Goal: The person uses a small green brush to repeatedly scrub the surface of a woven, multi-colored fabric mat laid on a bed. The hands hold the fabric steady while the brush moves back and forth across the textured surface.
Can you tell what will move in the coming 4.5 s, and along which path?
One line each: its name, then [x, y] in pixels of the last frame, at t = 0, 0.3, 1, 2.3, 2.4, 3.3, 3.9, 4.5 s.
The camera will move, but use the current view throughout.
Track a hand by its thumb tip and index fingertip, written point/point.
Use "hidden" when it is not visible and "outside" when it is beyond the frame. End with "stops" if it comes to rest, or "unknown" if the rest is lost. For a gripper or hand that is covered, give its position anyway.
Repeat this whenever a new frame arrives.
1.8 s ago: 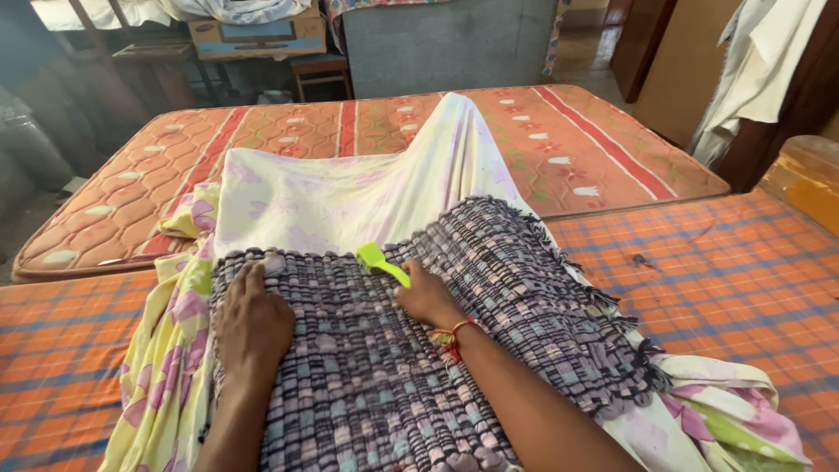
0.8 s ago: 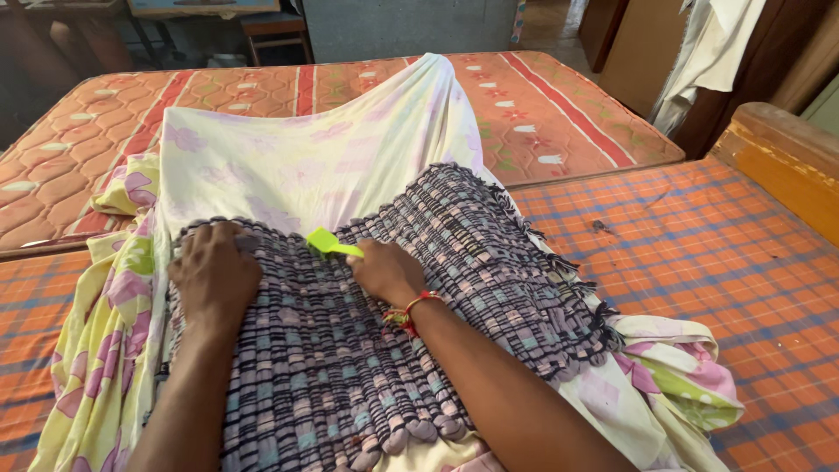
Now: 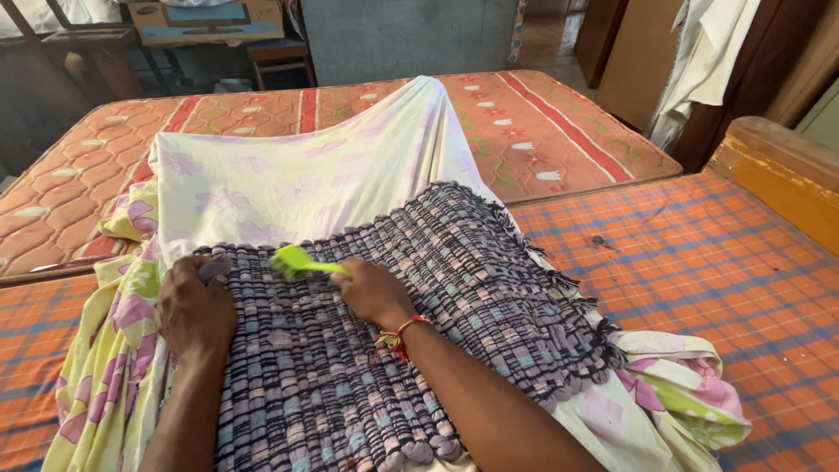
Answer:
small green scrub brush: [309, 265] [297, 269] [337, 252] [328, 267] [347, 254] [341, 256] [326, 264] [351, 246]
left hand: [216, 279]/[201, 265] [214, 280]/[184, 264] [229, 266]/[180, 272] [243, 277]/[245, 261] [248, 281]/[255, 276] [272, 301]/[280, 305] [286, 303]/[295, 299] [283, 302]/[299, 287]
right hand: [335, 277]/[341, 288] [323, 283]/[330, 284] [341, 271]/[349, 271] [339, 285]/[343, 283] [350, 274]/[358, 270] [348, 271]/[357, 272] [341, 281]/[344, 271] [353, 265]/[361, 263]

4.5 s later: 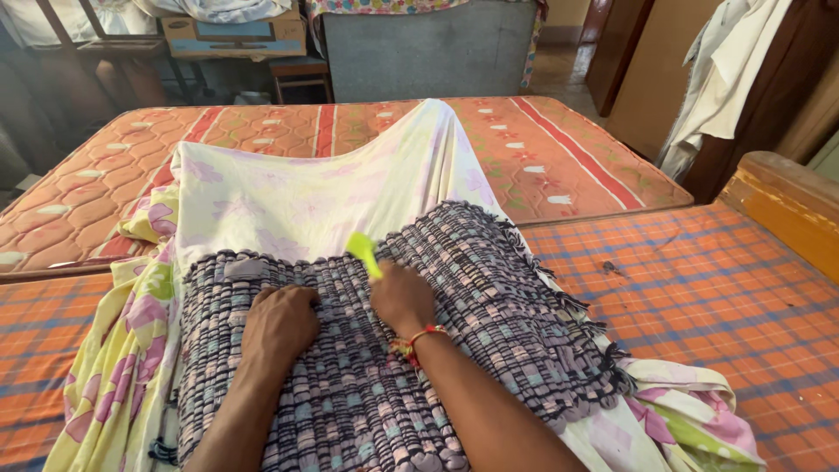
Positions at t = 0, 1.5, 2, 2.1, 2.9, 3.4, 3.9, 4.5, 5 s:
small green scrub brush: [368, 258] [321, 284] [333, 275] [359, 261] [340, 271] [363, 260] [358, 264] [356, 265] [349, 267]
right hand: [369, 277]/[376, 275] [345, 291]/[347, 302] [361, 281]/[361, 293] [377, 269]/[375, 277] [358, 278]/[358, 282] [372, 271]/[376, 260] [370, 276]/[371, 270] [367, 276]/[370, 271] [364, 278]/[367, 276]

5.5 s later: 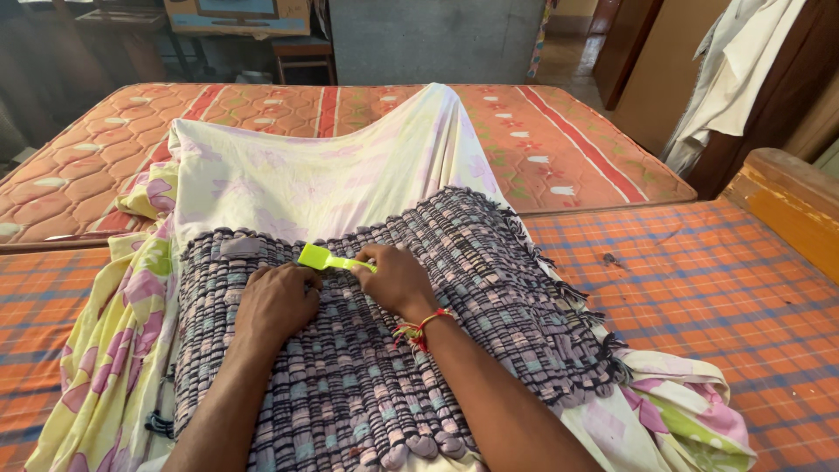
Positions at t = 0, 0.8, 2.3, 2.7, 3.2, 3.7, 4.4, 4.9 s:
small green scrub brush: [332, 261] [348, 255] [355, 242] [347, 243] [338, 252] [365, 218] [364, 249] [353, 265]
right hand: [359, 264]/[359, 265] [370, 261]/[373, 257] [366, 253]/[358, 238] [351, 250]/[345, 234] [336, 258]/[334, 241] [385, 212]/[372, 208] [381, 216]/[370, 218] [345, 237]/[340, 247]

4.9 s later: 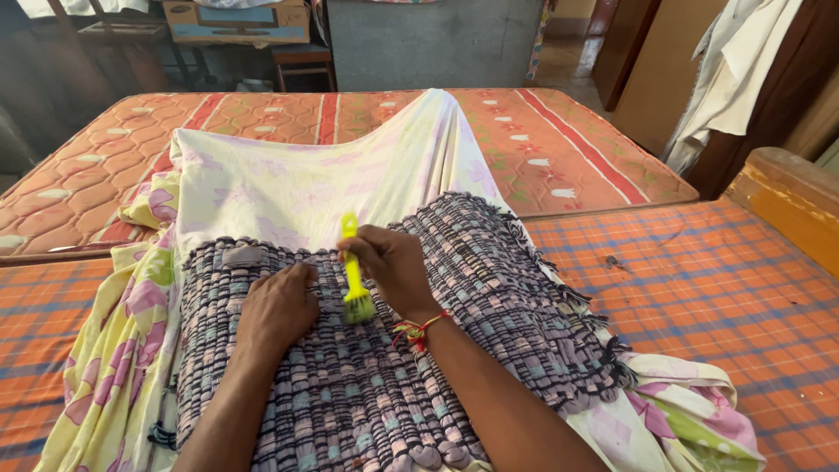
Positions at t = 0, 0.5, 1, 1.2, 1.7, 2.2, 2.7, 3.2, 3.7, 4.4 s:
small green scrub brush: [353, 271] [340, 261] [360, 236] [348, 258] [358, 240] [378, 244] [387, 284] [360, 262] [358, 268] [349, 275]
right hand: [344, 243]/[340, 254] [337, 253]/[335, 245] [376, 220]/[372, 223] [355, 234]/[351, 242] [369, 225]/[357, 228] [407, 209]/[390, 226] [409, 208]/[399, 253] [371, 229]/[364, 235] [365, 232]/[356, 256] [348, 246]/[338, 270]

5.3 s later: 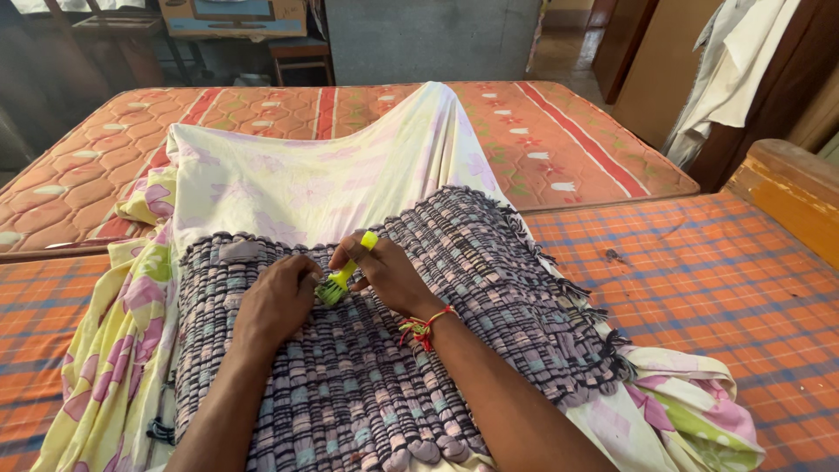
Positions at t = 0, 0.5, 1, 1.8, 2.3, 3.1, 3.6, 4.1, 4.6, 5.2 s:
small green scrub brush: [345, 271] [346, 272] [346, 272] [350, 272] [353, 260] [344, 265] [365, 258] [335, 284] [362, 272] [357, 275]
left hand: [312, 274]/[316, 270] [319, 286]/[321, 278] [311, 271]/[308, 278] [320, 283]/[322, 278] [311, 267]/[310, 269] [316, 278]/[315, 275] [319, 272]/[313, 286] [316, 288]/[317, 277] [305, 285]/[317, 266] [309, 283]/[320, 270]
right hand: [345, 238]/[336, 267] [346, 241]/[336, 270] [346, 240]/[336, 267] [349, 238]/[341, 268] [365, 227]/[358, 239] [333, 263]/[329, 263] [344, 265]/[346, 261] [350, 280]/[322, 286] [347, 293]/[347, 273] [346, 303]/[343, 271]

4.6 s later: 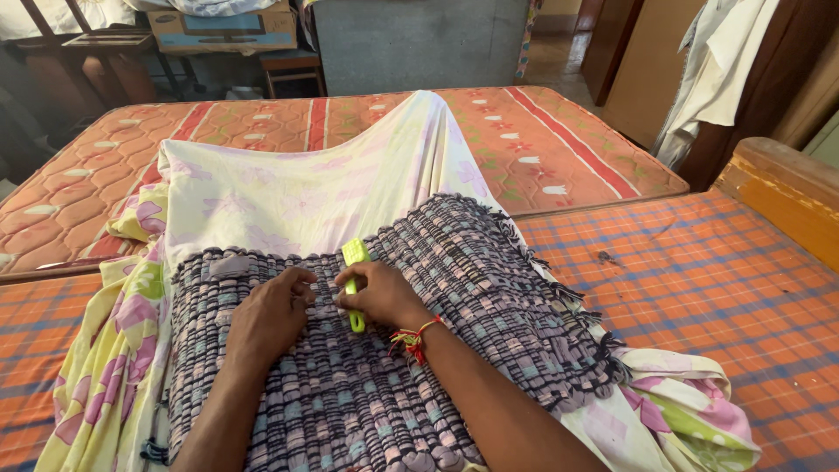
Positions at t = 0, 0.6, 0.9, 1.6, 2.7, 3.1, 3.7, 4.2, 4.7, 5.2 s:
small green scrub brush: [354, 283] [349, 286] [329, 298] [352, 286] [359, 267] [323, 298] [338, 301] [356, 288] [369, 280] [366, 270]
left hand: [297, 299]/[309, 279] [300, 297]/[312, 283] [305, 301]/[311, 287] [303, 306]/[313, 299] stops
right hand: [340, 305]/[339, 285] [339, 315]/[335, 282] [326, 332]/[318, 291] [342, 313]/[340, 284] [355, 302]/[352, 294] [337, 339]/[326, 323] [335, 335]/[328, 320] [345, 320]/[340, 307] [353, 308]/[349, 295] [350, 299]/[345, 287]

